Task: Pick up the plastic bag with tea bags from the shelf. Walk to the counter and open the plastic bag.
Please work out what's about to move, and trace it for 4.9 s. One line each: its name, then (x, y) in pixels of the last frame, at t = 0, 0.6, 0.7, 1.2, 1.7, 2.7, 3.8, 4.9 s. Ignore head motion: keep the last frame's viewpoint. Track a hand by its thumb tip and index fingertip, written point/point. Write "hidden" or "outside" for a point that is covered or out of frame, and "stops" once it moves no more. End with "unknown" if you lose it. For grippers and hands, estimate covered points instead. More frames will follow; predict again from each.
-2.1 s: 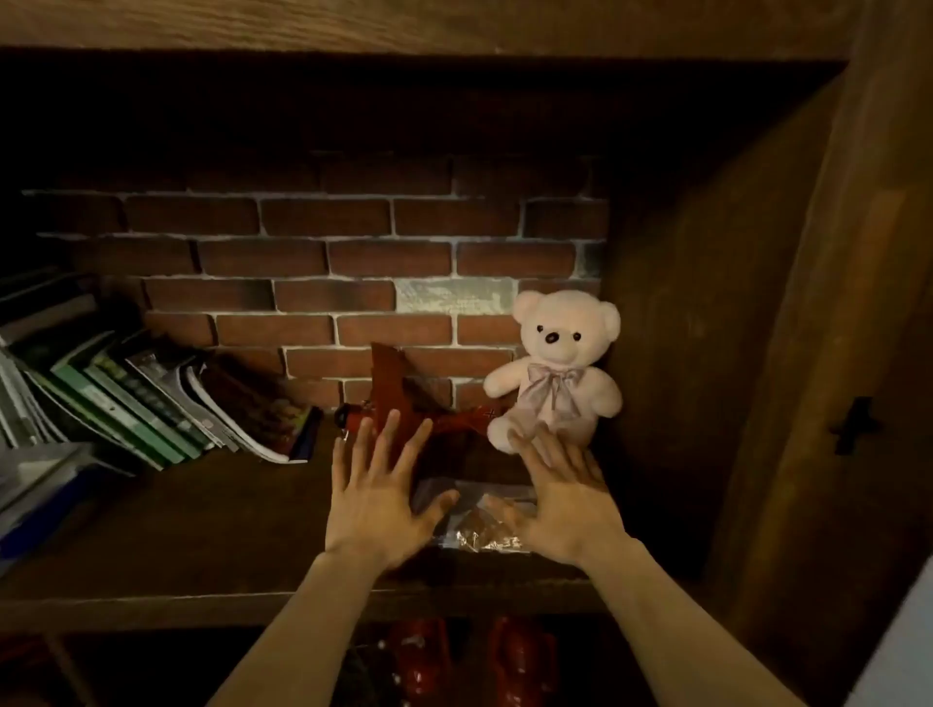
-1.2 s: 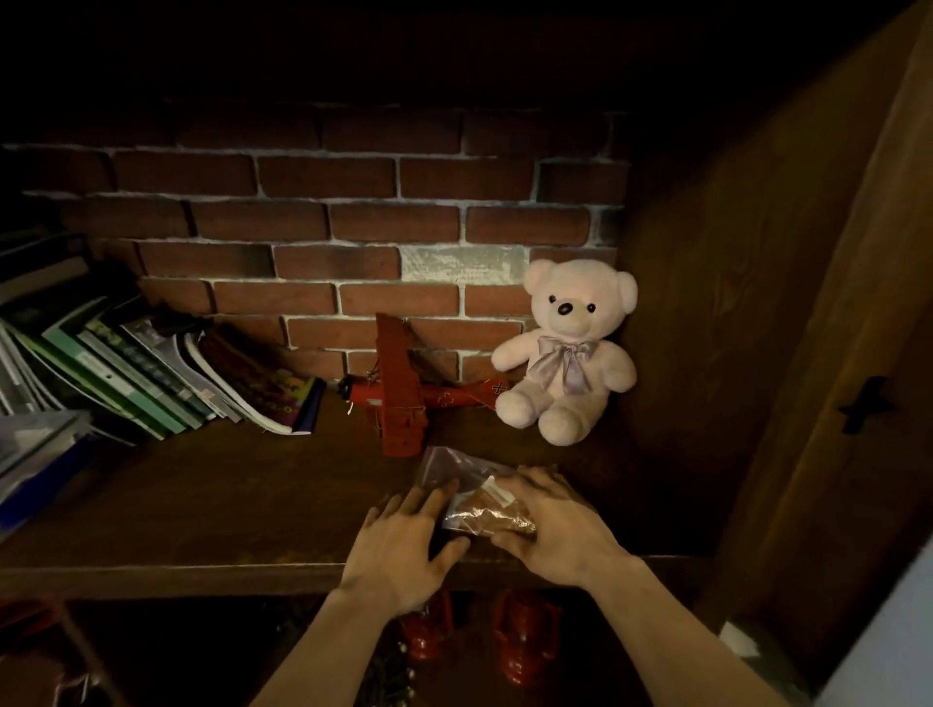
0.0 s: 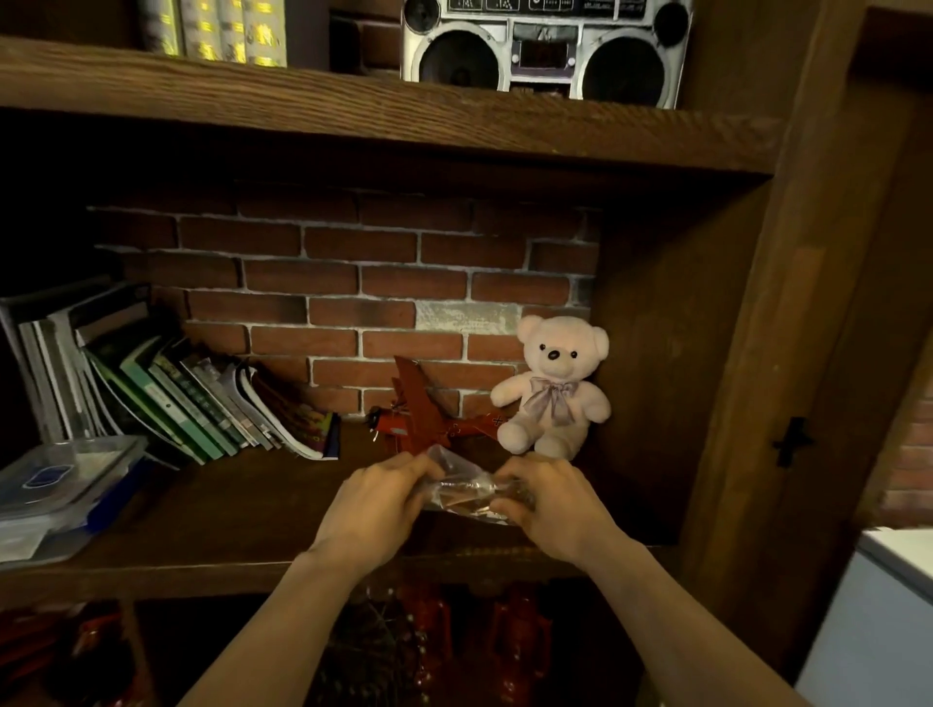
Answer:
clear plastic bag: (468, 488) (697, 548) (815, 587) outside hidden hidden hidden hidden
bunch of orange tea bags: (472, 499) (702, 559) (826, 606) outside hidden hidden hidden hidden
left hand: (429, 488)/(446, 474) (617, 512)/(646, 508) (704, 534)/(745, 533) outside unknown
right hand: (491, 502)/(492, 478) (697, 575)/(700, 545) (797, 618)/(796, 581) outside unknown

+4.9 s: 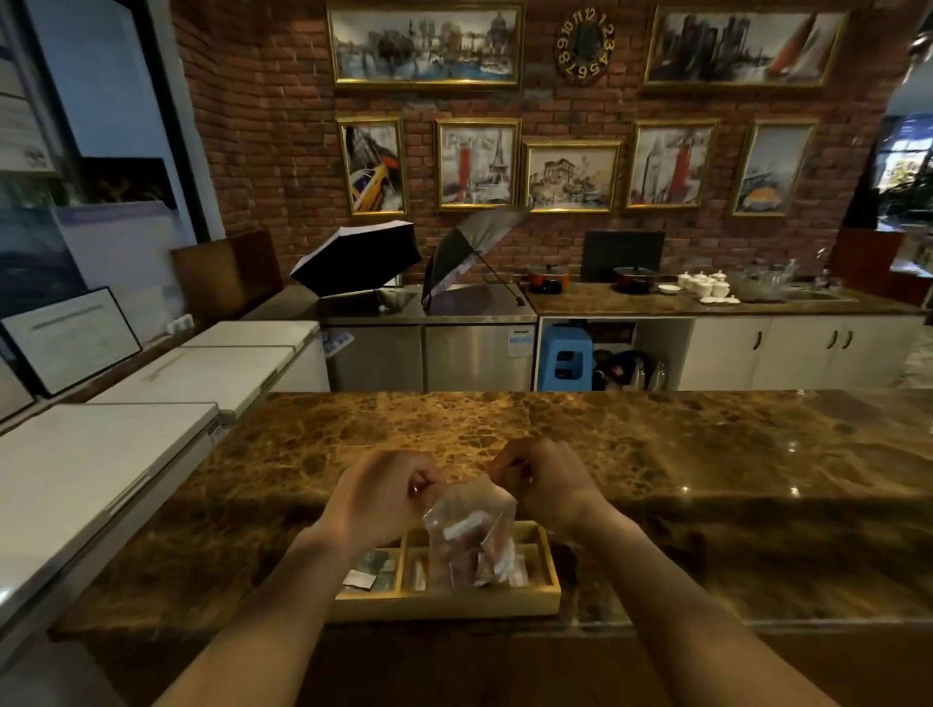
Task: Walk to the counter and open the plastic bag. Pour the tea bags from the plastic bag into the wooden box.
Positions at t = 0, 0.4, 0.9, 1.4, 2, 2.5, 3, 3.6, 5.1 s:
clear plastic bag: (471, 534) (473, 523) (450, 517) (439, 517) (448, 513) (448, 513) (446, 498) (478, 455) (452, 524)
bunch of orange tea bags: (475, 551) (477, 541) (450, 537) (438, 543) (449, 533) (448, 534) (448, 524) (490, 528) (444, 556)
left hand: (442, 489)/(445, 490) (454, 463)/(459, 466) (459, 455)/(469, 458) (452, 468)/(461, 458) (459, 442)/(462, 437) (446, 436)/(452, 446) (404, 427)/(409, 438) (431, 390)/(439, 386) (451, 500)/(453, 464)
right hand: (506, 478)/(490, 478) (496, 463)/(483, 463) (465, 449)/(469, 464) (457, 456)/(458, 461) (464, 444)/(459, 453) (460, 447)/(451, 450) (492, 436)/(485, 456) (500, 491)/(478, 505) (487, 487)/(474, 470)

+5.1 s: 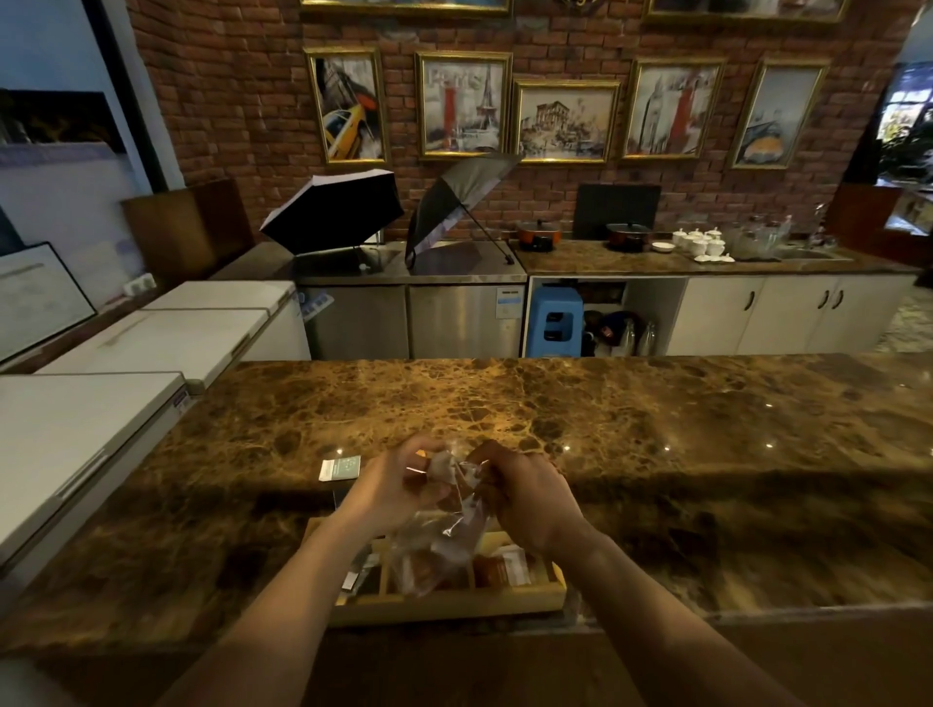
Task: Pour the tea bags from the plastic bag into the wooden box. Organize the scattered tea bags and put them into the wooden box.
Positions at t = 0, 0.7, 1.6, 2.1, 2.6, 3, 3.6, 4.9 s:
clear plastic bag: (443, 522) (450, 473) (503, 490) (500, 443) (541, 464) (600, 484) (673, 549) (706, 550)
bunch of orange tea bags: (434, 557) (440, 552) (460, 557) stops
left hand: (442, 493)/(443, 451) (444, 438)/(439, 404) (488, 445)/(490, 433) (493, 468)/(472, 421) (502, 447)/(489, 429) (562, 454)/(548, 445) (577, 469)/(571, 459) (438, 554)/(459, 513)
right hand: (484, 480)/(468, 459) (481, 440)/(462, 413) (536, 454)/(516, 435) (558, 406)/(543, 388) (625, 435)/(631, 413) (700, 475)/(704, 468) (765, 531)/(786, 530) (484, 549)/(480, 526)

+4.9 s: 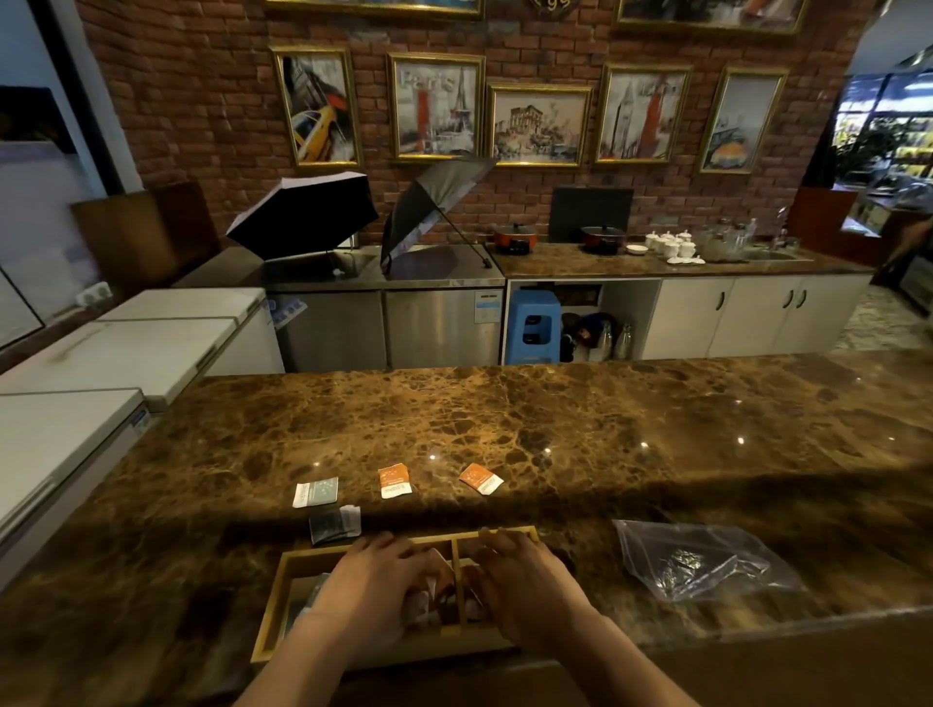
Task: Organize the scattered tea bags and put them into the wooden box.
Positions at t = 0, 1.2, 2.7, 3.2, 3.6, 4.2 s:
orange tea bag: (395, 480) (395, 474) (423, 578) hidden hidden hidden
green tea bag: (316, 493) (316, 493) (316, 493) (316, 493) (316, 491) (302, 517)
left hand: (426, 588)/(447, 540) (421, 495)/(410, 477) (416, 602)/(437, 580) (321, 522)/(330, 509) (288, 506)/(300, 480) (273, 557)/(279, 527)
right hand: (476, 579)/(470, 552) (470, 491)/(468, 472) (474, 581)/(462, 580) (410, 518)/(398, 502) (352, 518)/(337, 502) (349, 527)/(341, 511)

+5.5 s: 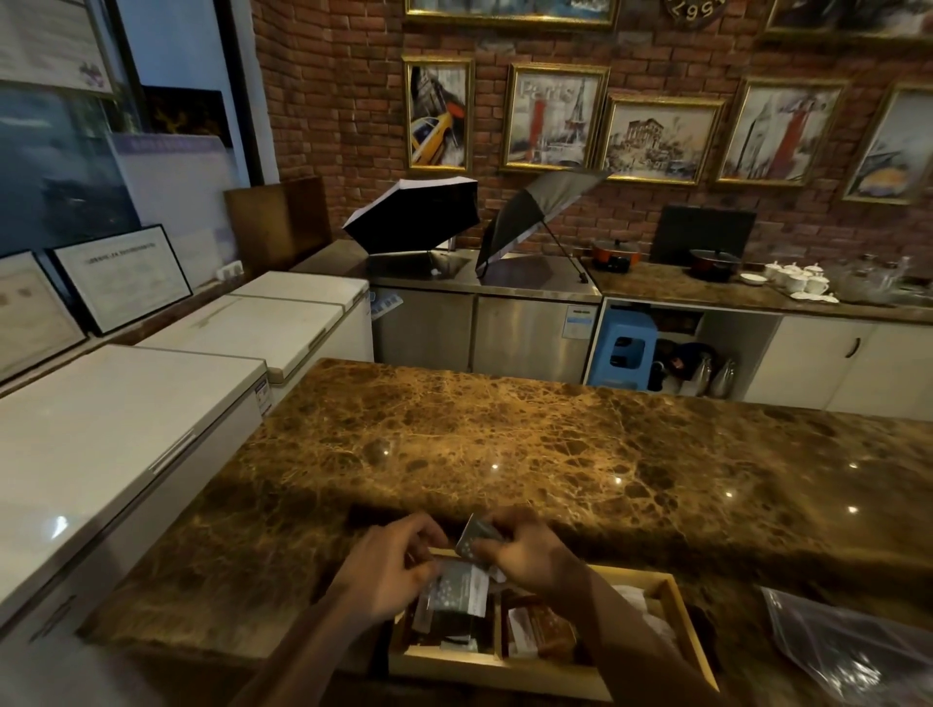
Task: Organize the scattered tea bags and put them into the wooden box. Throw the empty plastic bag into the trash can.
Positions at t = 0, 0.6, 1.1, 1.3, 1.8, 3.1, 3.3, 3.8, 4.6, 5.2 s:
clear plastic bag: (853, 646) (853, 646) (853, 646) (853, 646) (853, 646) (745, 639) (749, 628) (700, 505) (427, 426) outside
left hand: (442, 564)/(448, 544) (414, 581)/(417, 552) (440, 573)/(443, 530) (453, 576)/(455, 528) (591, 585)/(566, 514) outside/(858, 621) (866, 682)/(852, 599) (800, 563)/(803, 487) (386, 525)/(368, 437) unknown
right hand: (479, 541)/(470, 530) (470, 560)/(456, 534) (521, 554)/(512, 538) (547, 563)/(537, 543) (708, 595)/(704, 569) outside outside outside/(905, 518) (539, 463)/(516, 426) outside

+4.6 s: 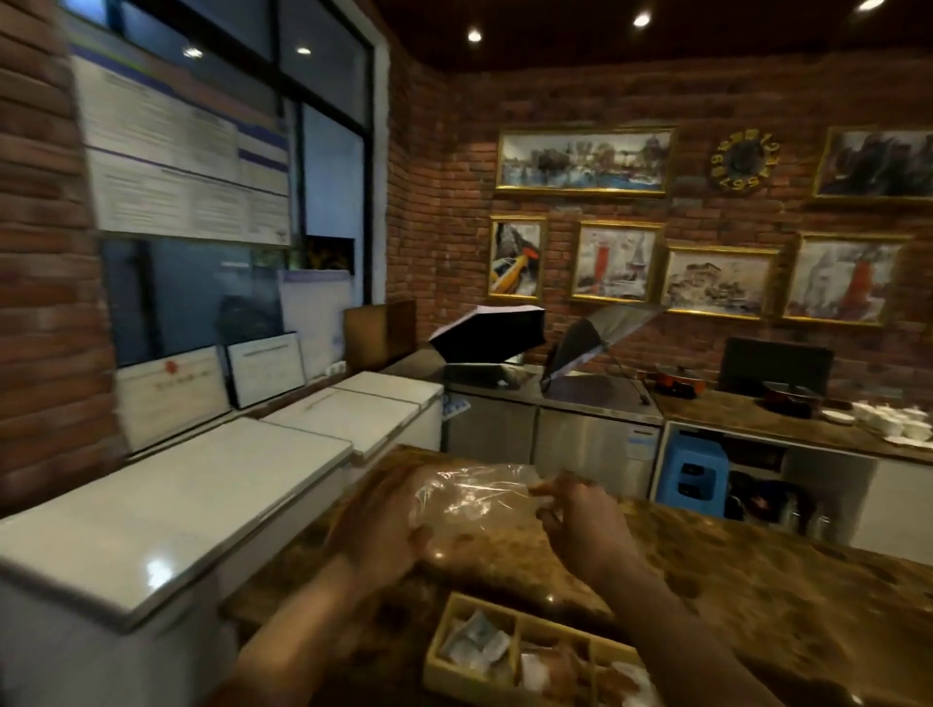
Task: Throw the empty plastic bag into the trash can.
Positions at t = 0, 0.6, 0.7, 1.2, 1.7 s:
clear plastic bag: (475, 497) (26, 576) outside outside outside
left hand: (440, 524)/(437, 471) outside outside outside outside
right hand: (538, 506)/(526, 481) (114, 559)/(95, 539) (58, 573)/(36, 557) outside outside

